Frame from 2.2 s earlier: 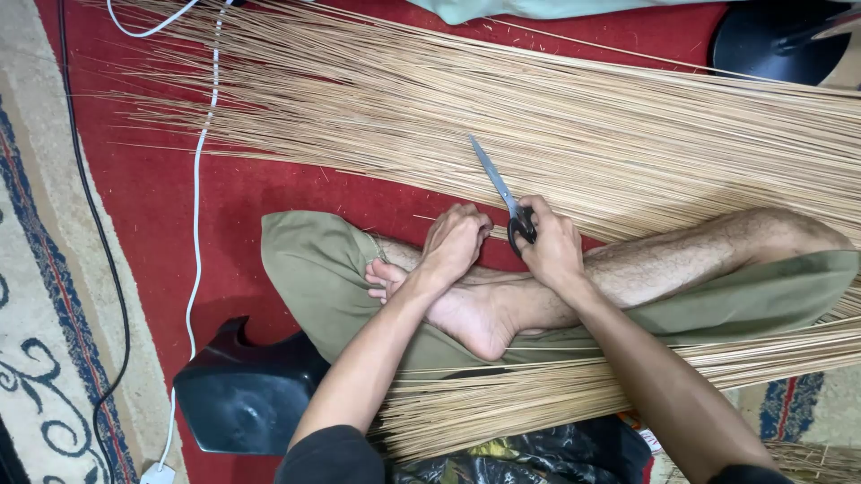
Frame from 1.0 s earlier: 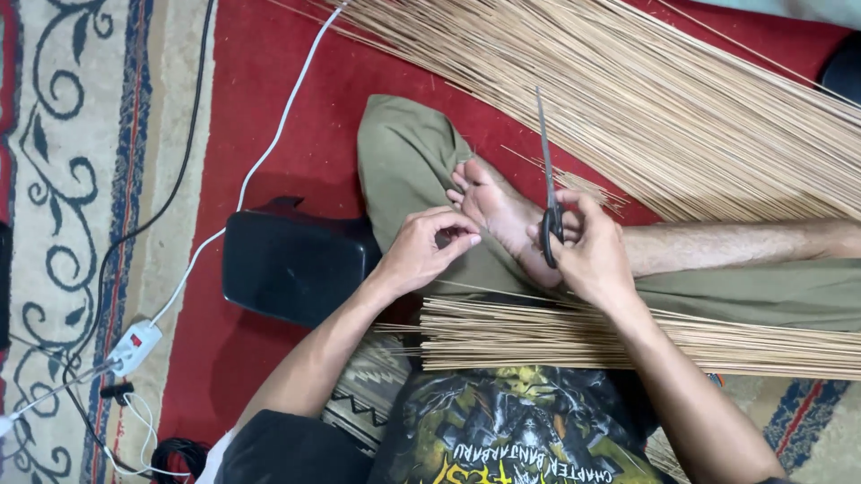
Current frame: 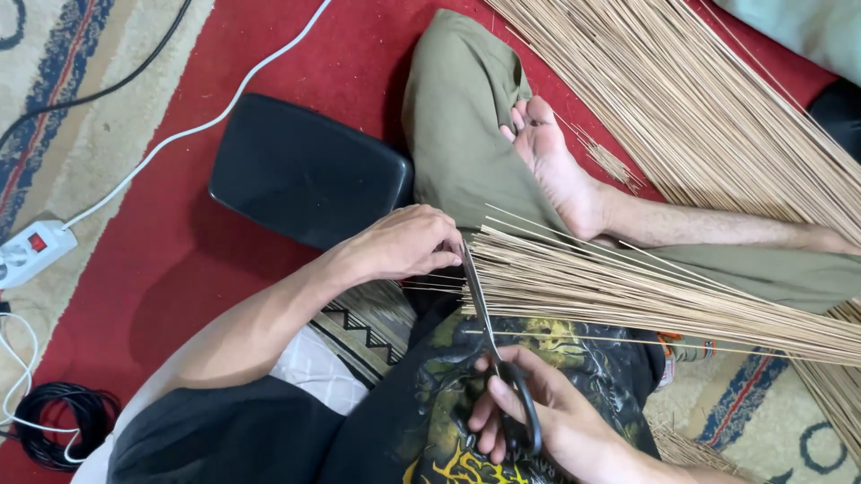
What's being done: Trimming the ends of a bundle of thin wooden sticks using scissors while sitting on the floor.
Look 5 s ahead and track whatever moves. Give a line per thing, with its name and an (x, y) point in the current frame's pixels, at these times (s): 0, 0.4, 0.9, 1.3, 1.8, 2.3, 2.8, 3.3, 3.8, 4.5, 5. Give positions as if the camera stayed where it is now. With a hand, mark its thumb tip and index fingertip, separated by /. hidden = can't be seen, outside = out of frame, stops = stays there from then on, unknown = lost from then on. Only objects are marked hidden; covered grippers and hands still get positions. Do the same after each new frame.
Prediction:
black-handled scissors: (492, 350) (491, 351) (486, 343) (484, 340) (480, 329) (471, 314) (470, 304) (469, 298) (469, 302) (488, 277) (604, 190)
left hand: (460, 263)/(462, 257) (462, 254)/(457, 253) (458, 245)/(454, 250) (457, 240)/(448, 250) (459, 240)/(451, 249) (457, 240)/(443, 252) (457, 242)/(441, 255) (455, 243)/(441, 255) (457, 239)/(442, 252) (468, 189)/(467, 195) (551, 162)/(555, 162)
right hand: (491, 383)/(477, 372) (493, 379)/(479, 378) (484, 364)/(473, 366) (483, 359)/(471, 361) (474, 344)/(468, 350) (465, 330)/(461, 339) (463, 315)/(456, 322) (462, 308)/(457, 320) (460, 317)/(456, 323) (478, 298)/(469, 293) (590, 206)/(582, 201)

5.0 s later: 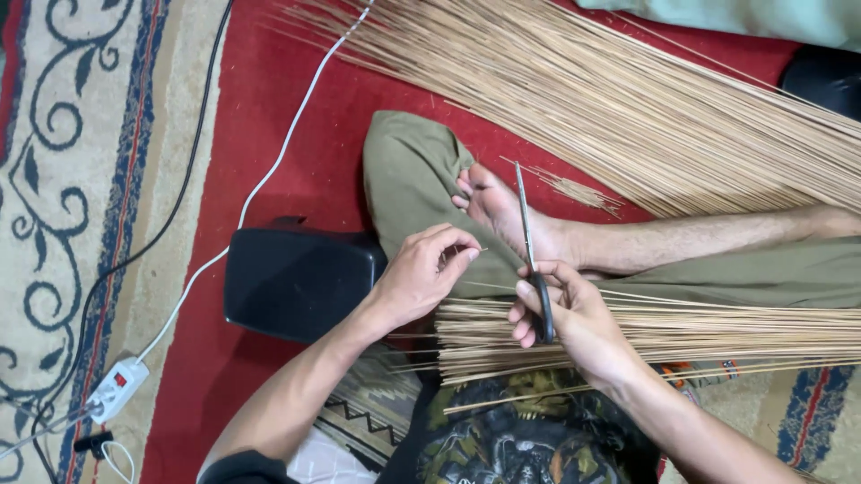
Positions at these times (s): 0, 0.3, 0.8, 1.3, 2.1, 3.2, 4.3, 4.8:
black-handled scissors: (531, 262) (588, 241) (634, 203) (628, 179) (605, 165) (701, 272) (727, 141) (653, 148)
small bundle of thin wooden sticks: (652, 335) (652, 335) (652, 335) (652, 335) (652, 335) (716, 322) (694, 207) (685, 212)
left hand: (472, 251)/(478, 248) (539, 221)/(544, 218) (585, 204)/(590, 202) (598, 201)/(601, 198) (579, 183)/(577, 179) (633, 333)/(646, 296) (646, 220)/(641, 202) (593, 208)/(600, 195)
right hand: (517, 284)/(518, 273) (582, 246)/(570, 253) (601, 221)/(622, 206) (610, 204)/(630, 182) (602, 190)/(611, 166) (692, 312)/(713, 274) (686, 172)/(741, 140) (622, 174)/(662, 149)

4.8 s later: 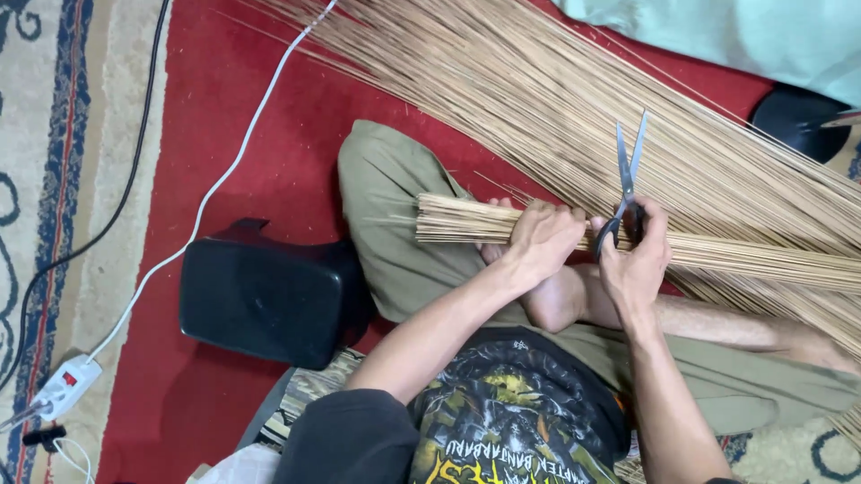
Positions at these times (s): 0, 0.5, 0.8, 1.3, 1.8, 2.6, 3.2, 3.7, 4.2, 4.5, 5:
black-handled scissors: (628, 196) (618, 193) (597, 203) (465, 291) (417, 319) (417, 309) (419, 306) (420, 298) (419, 284) (420, 278) (419, 276)
small bundle of thin wooden sticks: (652, 247) (649, 251) (648, 252) (607, 241) stops
left hand: (566, 237)/(574, 225) (544, 241)/(555, 229) (534, 269)/(541, 210) (398, 221)/(403, 199) (408, 239)/(410, 223) (402, 222)/(410, 210) (399, 214)/(401, 216) stops
right hand: (596, 218)/(636, 198) (578, 222)/(623, 196) (562, 230)/(599, 205) (450, 325)/(454, 301) (409, 343)/(408, 329) (408, 328)/(407, 319) (410, 325)/(409, 315) (413, 317)/(409, 310) (411, 301)/(406, 297) (409, 295)/(407, 290) (410, 294)/(408, 288)

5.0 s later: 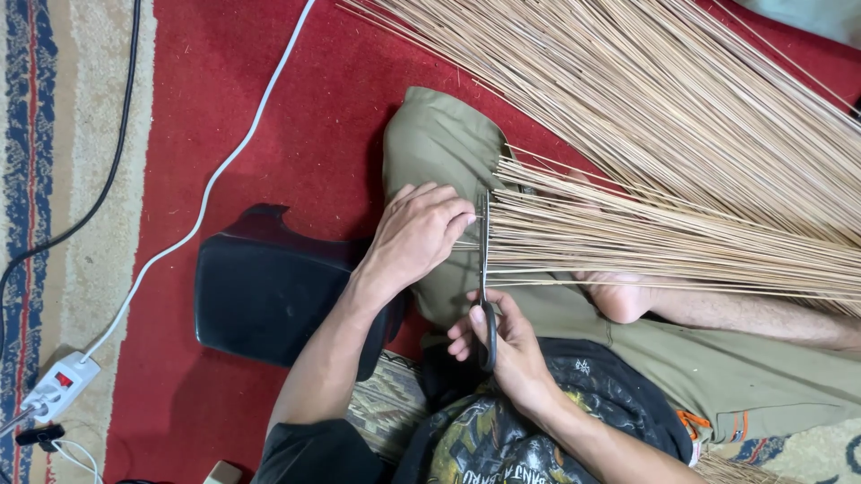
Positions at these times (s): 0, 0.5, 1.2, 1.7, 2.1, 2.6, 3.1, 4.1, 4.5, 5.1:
black-handled scissors: (483, 288) (483, 288) (477, 335) (649, 290) (697, 192) (691, 187) (648, 177) (700, 174) (687, 216) (545, 361)
left hand: (470, 214)/(468, 215) (471, 216)/(472, 216) (463, 205)/(462, 205) (595, 191)/(590, 193) (637, 213)/(638, 217) (647, 223)/(644, 224) (613, 211)/(608, 209) (635, 218)/(630, 202) (535, 228)/(528, 209) (465, 275)/(465, 256)
right hand: (475, 310)/(467, 299) (474, 312)/(468, 302) (467, 371)/(463, 352) (626, 329)/(624, 292) (664, 223)/(696, 191) (665, 221)/(684, 186) (645, 209)/(653, 178) (674, 216)/(693, 175) (652, 255)/(683, 210) (533, 406)/(531, 368)

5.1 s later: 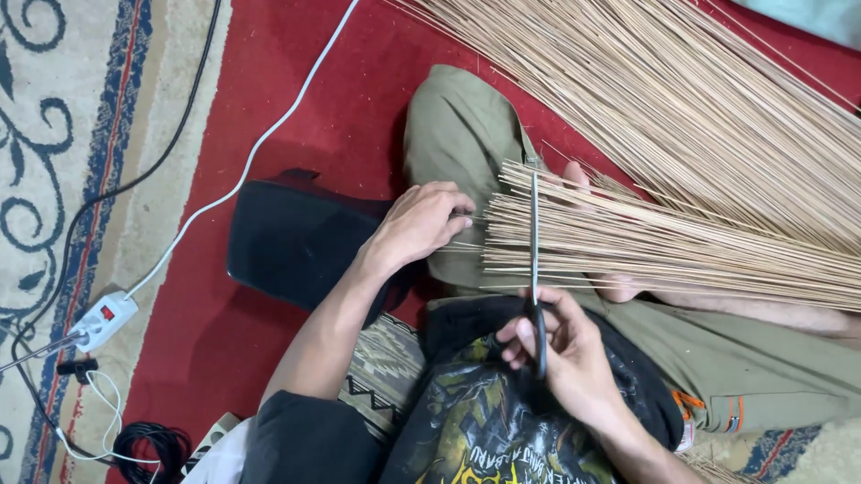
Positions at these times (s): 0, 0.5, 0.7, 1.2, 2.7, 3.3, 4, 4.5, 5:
black-handled scissors: (534, 289) (486, 315) (481, 300) (484, 282) (486, 281) (488, 264) (555, 242) (719, 149) (672, 156)
left hand: (470, 222)/(472, 207) (472, 208)/(473, 206) (471, 206)/(473, 206) (473, 206)/(474, 206) (477, 205)/(476, 213) (479, 210)/(469, 221) (477, 168)/(487, 167) (605, 165)/(606, 168) (638, 188)/(633, 191)
right hand: (519, 327)/(522, 298) (477, 331)/(470, 327) (473, 317)/(469, 313) (474, 298)/(470, 294) (471, 298)/(469, 289) (478, 277)/(474, 275) (532, 268)/(542, 240) (683, 175)/(717, 153) (661, 192)/(675, 156)

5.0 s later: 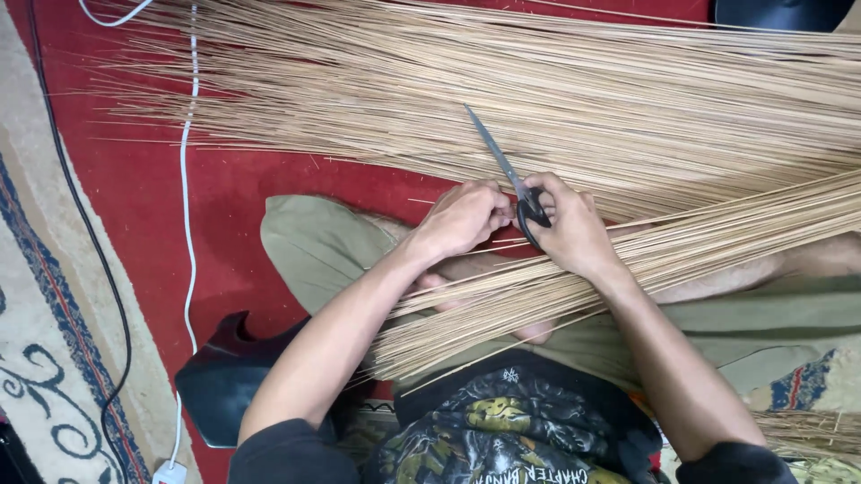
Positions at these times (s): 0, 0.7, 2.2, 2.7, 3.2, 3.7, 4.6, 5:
black-handled scissors: (518, 186) (512, 181) (490, 196) (495, 187) (444, 284) (410, 468) (390, 437) (391, 432)
left hand: (506, 224)/(505, 227) (496, 212)/(494, 216) (363, 322)/(360, 309) (355, 334)/(351, 324) (356, 369)/(362, 357) (355, 358)/(361, 357) stops
right hand: (525, 225)/(521, 184) (523, 216)/(519, 183) (519, 226)/(505, 197) (511, 217)/(500, 184) (433, 327)/(448, 279) outside (376, 456)/(387, 444) (378, 453)/(388, 442)

